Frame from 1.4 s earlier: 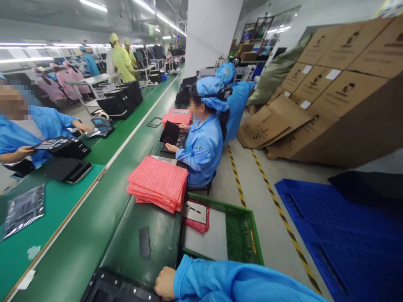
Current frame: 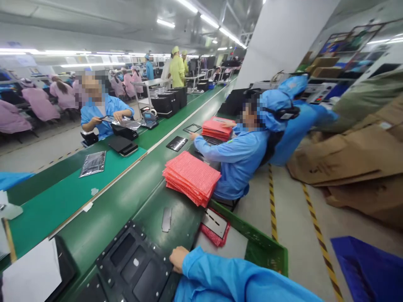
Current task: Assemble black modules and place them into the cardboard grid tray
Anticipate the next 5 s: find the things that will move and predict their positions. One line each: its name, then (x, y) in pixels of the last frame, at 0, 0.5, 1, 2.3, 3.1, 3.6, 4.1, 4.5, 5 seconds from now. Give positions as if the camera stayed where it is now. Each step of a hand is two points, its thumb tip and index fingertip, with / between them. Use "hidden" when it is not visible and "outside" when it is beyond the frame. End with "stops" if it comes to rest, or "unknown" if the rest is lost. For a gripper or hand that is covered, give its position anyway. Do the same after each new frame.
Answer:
glossy black glass panel: (177, 143) (177, 143) (177, 143) (177, 143) (177, 143) (177, 143) (177, 143) (177, 143) (156, 167)
right hand: (174, 271)/(176, 265) (177, 274)/(176, 268) (179, 268)/(176, 265) (181, 269)/(176, 268) (178, 267)/(175, 262) (167, 244)/(166, 245) (165, 173)/(159, 175) (169, 171)/(162, 173) (154, 176)/(154, 177)

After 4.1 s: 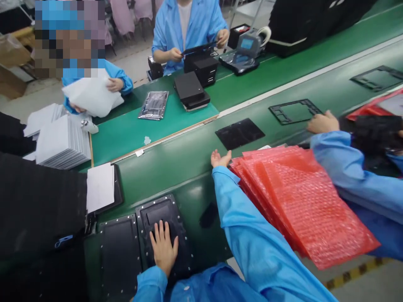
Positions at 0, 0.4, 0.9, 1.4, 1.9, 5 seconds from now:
glossy black glass panel: (239, 133) (239, 133) (223, 142) (187, 230) (167, 231) hidden
left hand: (172, 236)/(166, 224) (173, 240)/(168, 228) (176, 235)/(168, 223) (157, 247)/(159, 239) outside/(131, 301) (111, 257)/(120, 249)
right hand: (229, 152)/(218, 151) (235, 152)/(224, 150) (213, 151)/(213, 153) (208, 264)/(206, 260) (182, 264)/(188, 261) unknown

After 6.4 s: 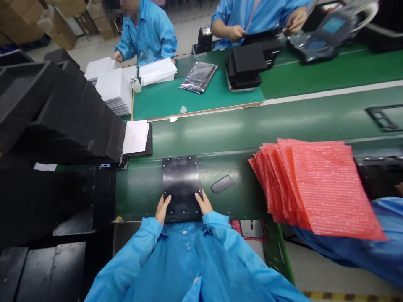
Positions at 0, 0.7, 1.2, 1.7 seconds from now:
wide black studded plate: (76, 201) (87, 206) (165, 194) (182, 185)
left hand: (170, 195)/(171, 192) (81, 211)/(80, 209) (148, 185)/(153, 184) (188, 188)/(184, 178)
right hand: (195, 193)/(196, 187) (108, 196)/(114, 191) (185, 192)/(185, 188) (218, 189)/(217, 172)

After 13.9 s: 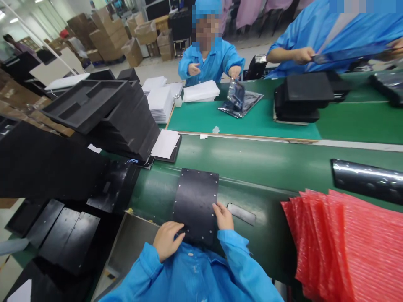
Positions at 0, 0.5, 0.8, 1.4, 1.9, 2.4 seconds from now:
wide black studded plate: (112, 186) (112, 186) (112, 186) (115, 189) (166, 203) (196, 204)
left hand: (181, 234)/(184, 227) (180, 205)/(183, 202) (179, 207)/(181, 201) (110, 190)/(105, 190) (158, 190)/(161, 186) (199, 208)/(197, 194)

